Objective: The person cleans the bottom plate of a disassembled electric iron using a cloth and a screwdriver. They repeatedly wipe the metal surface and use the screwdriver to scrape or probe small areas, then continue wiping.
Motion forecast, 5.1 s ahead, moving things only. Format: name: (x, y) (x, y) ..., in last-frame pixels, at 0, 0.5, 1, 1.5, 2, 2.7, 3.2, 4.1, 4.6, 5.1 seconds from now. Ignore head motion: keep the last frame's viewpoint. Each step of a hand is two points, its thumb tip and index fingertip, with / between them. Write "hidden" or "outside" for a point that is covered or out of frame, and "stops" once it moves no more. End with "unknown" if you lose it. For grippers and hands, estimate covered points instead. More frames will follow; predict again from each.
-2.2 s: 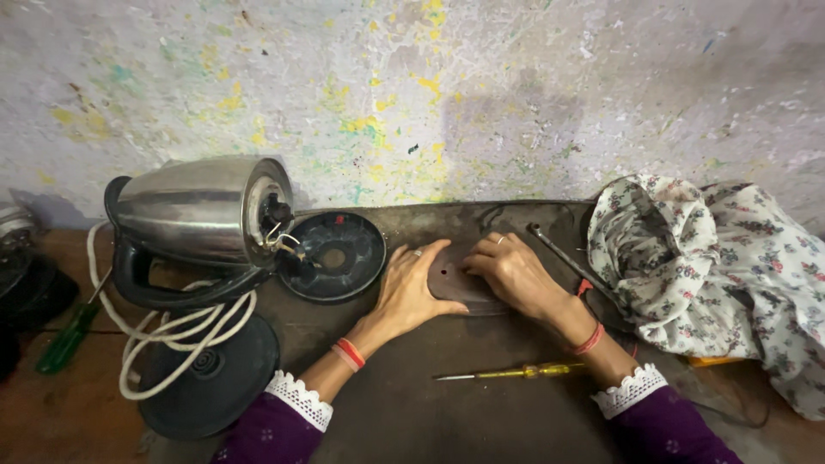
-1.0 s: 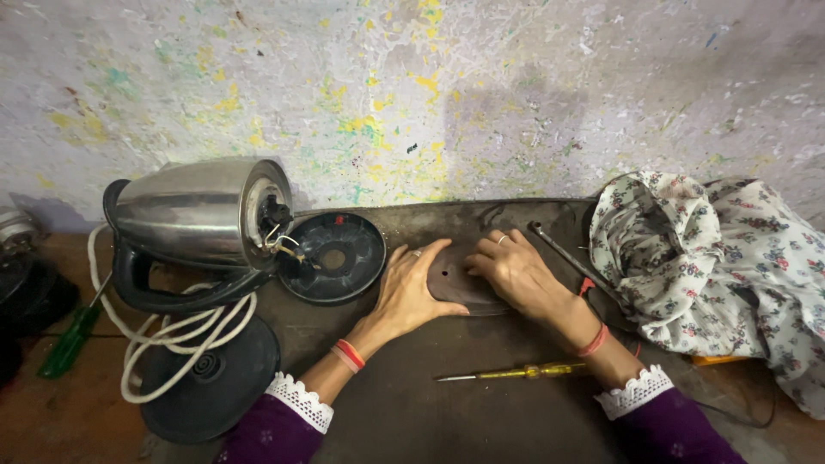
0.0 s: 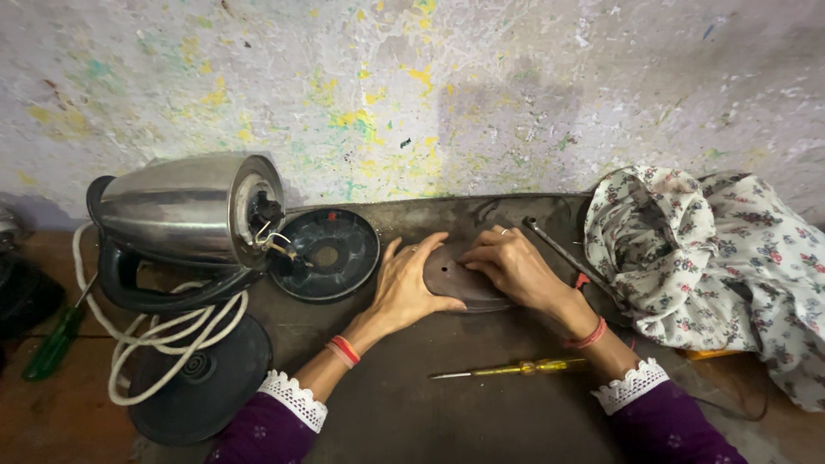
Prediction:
left hand: (460, 308)/(444, 232) (457, 306)/(440, 230) (456, 306)/(441, 232) (457, 306)/(442, 232) (457, 305)/(442, 233) (458, 305)/(441, 233) (457, 304)/(441, 232) (457, 306)/(441, 234) (457, 306)/(441, 233) (461, 287)/(435, 218)

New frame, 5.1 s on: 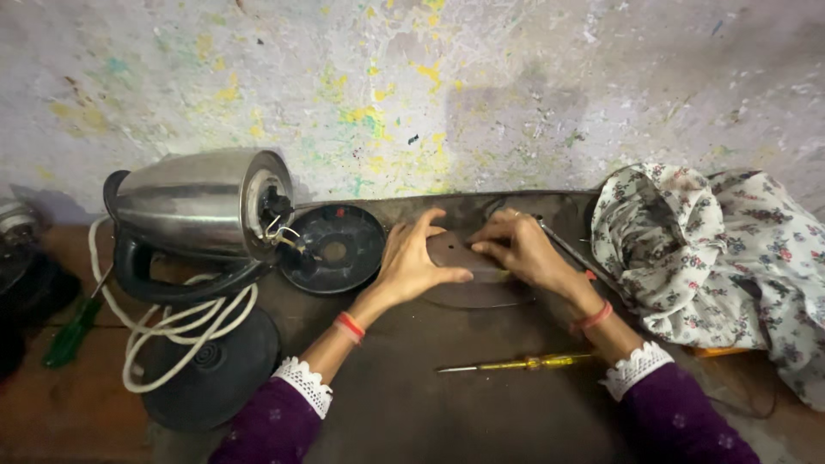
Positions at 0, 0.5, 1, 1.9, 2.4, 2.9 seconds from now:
left hand: (466, 278)/(441, 210) (466, 258)/(434, 206) (470, 266)/(438, 204) (462, 292)/(449, 216) stops

